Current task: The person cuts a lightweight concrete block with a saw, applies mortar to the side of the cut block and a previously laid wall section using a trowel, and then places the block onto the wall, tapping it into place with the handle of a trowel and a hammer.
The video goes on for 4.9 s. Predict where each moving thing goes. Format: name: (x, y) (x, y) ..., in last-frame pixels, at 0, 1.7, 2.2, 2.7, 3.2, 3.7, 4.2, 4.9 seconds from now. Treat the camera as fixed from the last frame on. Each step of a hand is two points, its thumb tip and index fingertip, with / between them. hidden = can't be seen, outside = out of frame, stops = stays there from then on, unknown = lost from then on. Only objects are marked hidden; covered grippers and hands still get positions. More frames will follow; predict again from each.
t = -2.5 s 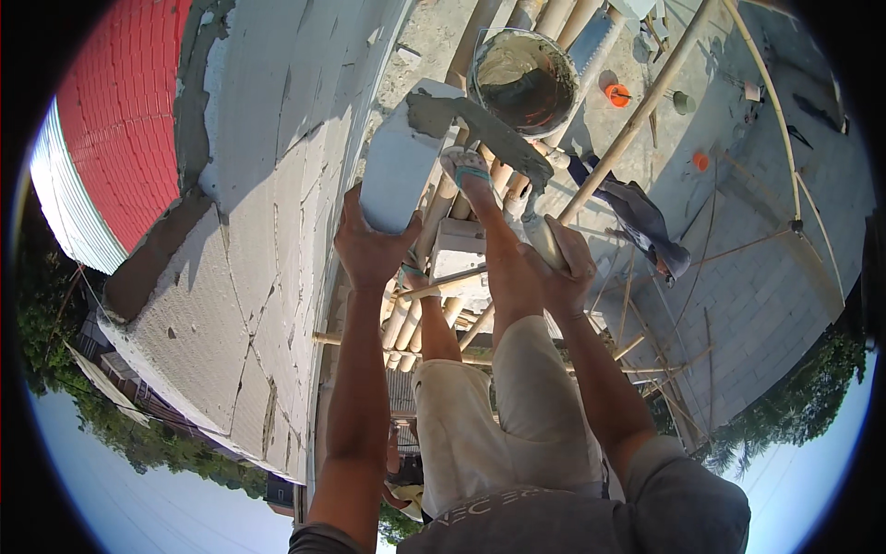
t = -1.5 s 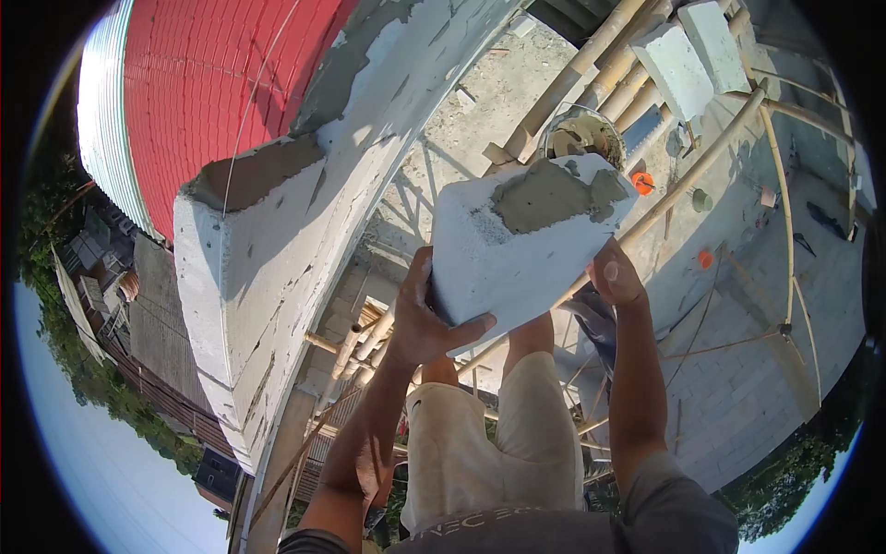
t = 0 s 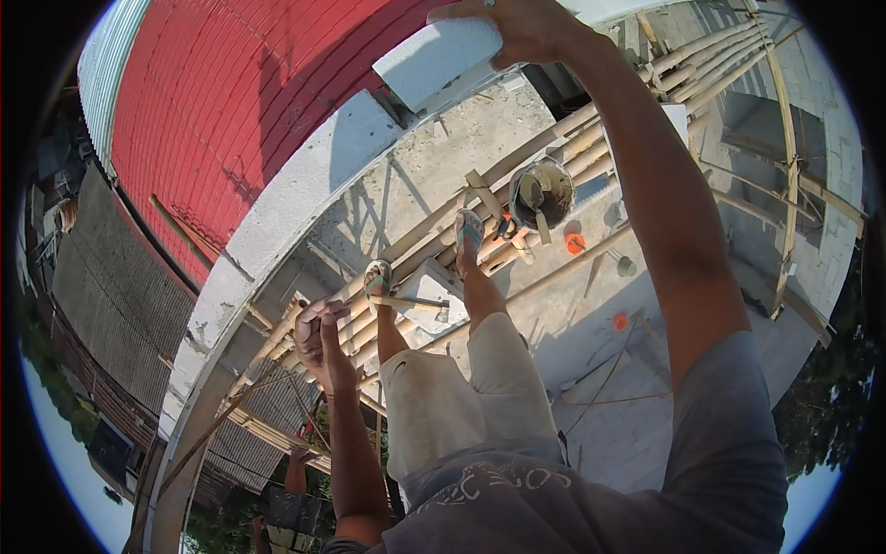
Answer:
white lightweight concrete block: (440, 60) (402, 45) (446, 48) (492, 43) (489, 42) (487, 45) (479, 50) (468, 56)
hatchet-style hammer with wooden handle: (413, 305) (418, 305) (409, 302) (570, 121) (573, 50) (566, 55) (645, 104) (606, 93)
left hand: (324, 311)/(324, 301) outside (466, 23)/outside (465, 36)/(446, 1) (466, 40)/(448, 15) (468, 44)/(447, 15) (467, 21)/(445, 1) (407, 129)/(377, 64)
right hand: (498, 55)/(458, 13) (451, 215)/(454, 212) (395, 289)/(398, 295) (533, 181)/(564, 147) (537, 115)/(574, 73) (543, 125)/(570, 79) (608, 146)/(620, 122) (604, 110)/(593, 92)

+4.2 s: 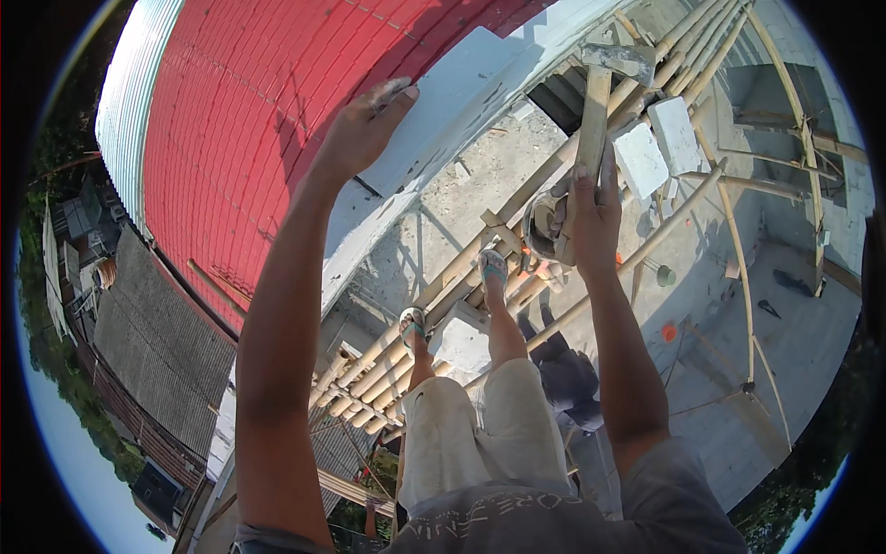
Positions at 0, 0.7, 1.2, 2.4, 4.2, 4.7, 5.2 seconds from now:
hatchet-style hammer with wooden handle: (595, 118) (569, 117) (558, 119) (557, 96) (596, 106) (569, 104) (565, 105)
left hand: (414, 83)/(399, 64) (393, 192)/(354, 137) (394, 189)/(351, 134) (405, 167)/(381, 102) (443, 86)/(416, 73) (441, 89)/(415, 75) (438, 90)/(414, 81)
right hand: (580, 169)/(592, 140) (577, 130)/(566, 114) (565, 121)/(556, 113) (567, 101)/(558, 88) (609, 116)/(601, 119) (588, 103)/(572, 94) (580, 112)/(567, 100)

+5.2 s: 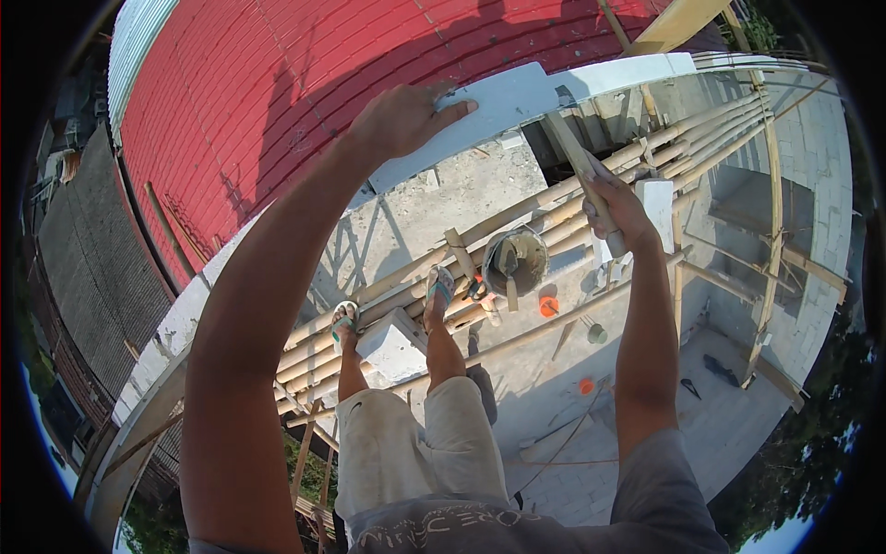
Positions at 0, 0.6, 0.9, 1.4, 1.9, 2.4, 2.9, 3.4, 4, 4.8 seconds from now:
white lightweight concrete block: (473, 116) (482, 112) (490, 114) (481, 123) (482, 122) (486, 126) (475, 110) (452, 115) stops
hatchet-style hammer with wooden handle: (579, 161) (631, 150) (618, 156) (579, 142) (582, 139) (593, 156) (549, 304) (497, 367) (443, 392) (422, 398)
left hand: (473, 103)/(448, 84) (479, 105)/(457, 86) (490, 105)/(473, 84) (490, 110)/(477, 88) (494, 110)/(479, 83) (497, 112)/(482, 82) (452, 122)/(443, 99) (291, 188)/(290, 161) (206, 339)/(202, 319) (207, 331)/(209, 309)
right hand: (591, 173)/(581, 156) (613, 211)/(638, 183) (605, 217)/(627, 188) (569, 206)/(591, 175) (582, 198)/(606, 170) (577, 213)/(599, 186) (532, 332)/(524, 345) (495, 383)/(497, 394) (436, 399)/(437, 412) (408, 397)/(401, 405)

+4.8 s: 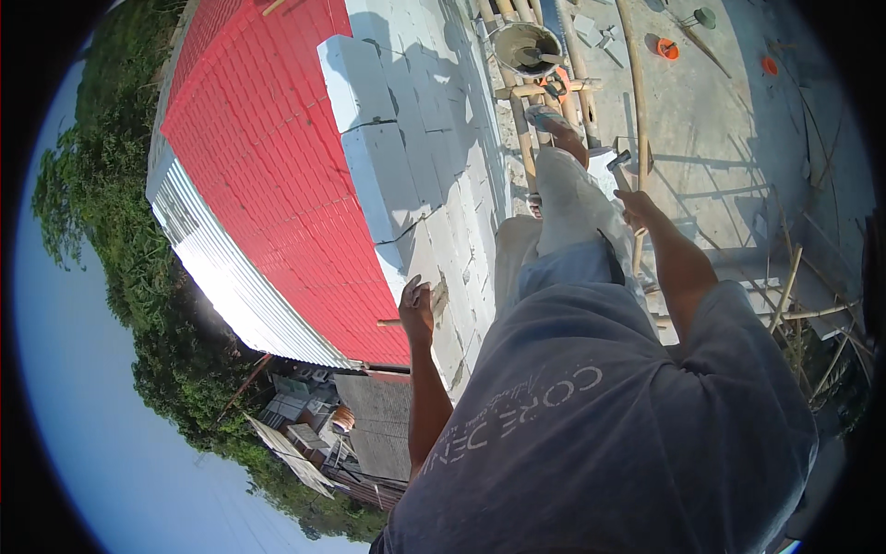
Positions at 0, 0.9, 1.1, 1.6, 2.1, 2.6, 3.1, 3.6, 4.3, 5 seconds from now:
hatchet-style hammer with wooden handle: (622, 180) (646, 142) (603, 82) (478, 29) (440, 110) (404, 130) (405, 126) (420, 110) (411, 126) (410, 111)
left hand: (426, 282)/(420, 274) (365, 124)/(333, 129) (351, 109)/(331, 115) (358, 110)/(348, 103) (357, 110)/(351, 107) (357, 111)/(349, 105) (357, 111)/(348, 101) (356, 112)/(351, 104) (354, 117)/(346, 110) (376, 117)/(336, 103)
right hand: (612, 190)/(621, 204) (648, 153)/(656, 158) (620, 97)/(620, 91) (511, 49)/(501, 35) (450, 112)/(450, 117) (403, 132)/(404, 139) (407, 130)/(409, 136) (420, 113)/(423, 119) (407, 128)/(411, 131) (402, 122)/(406, 122)

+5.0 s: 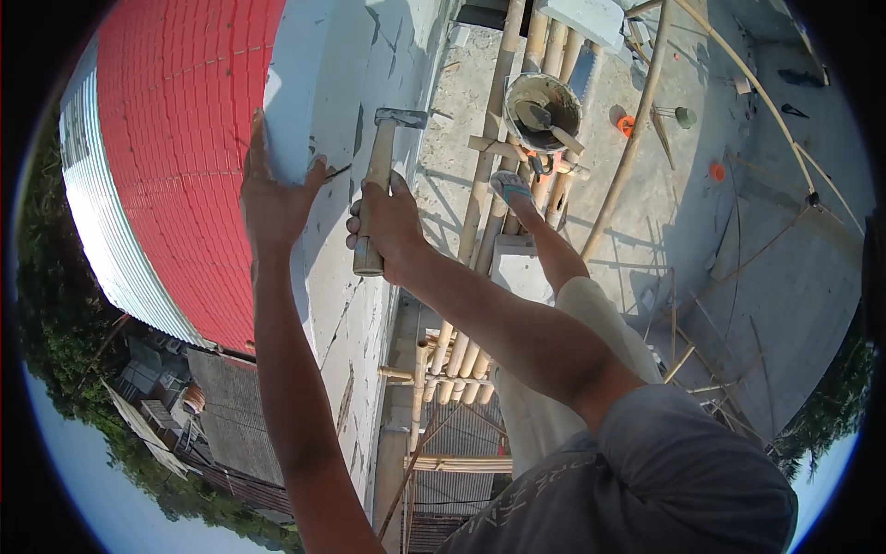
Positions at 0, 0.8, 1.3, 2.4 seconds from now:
white lightweight concrete block: (313, 80) (312, 94) (303, 90) (296, 117)
hatchet-style hammer with wooden handle: (381, 166) (413, 131) (382, 134) (519, 214)
left hand: (325, 159)/(268, 107) (322, 153)/(256, 111) (300, 159)/(278, 137) (267, 219)/(233, 200)
right hand: (364, 184)/(367, 180) (409, 197)/(422, 152) (469, 173)/(427, 130) (513, 259)/(516, 243)

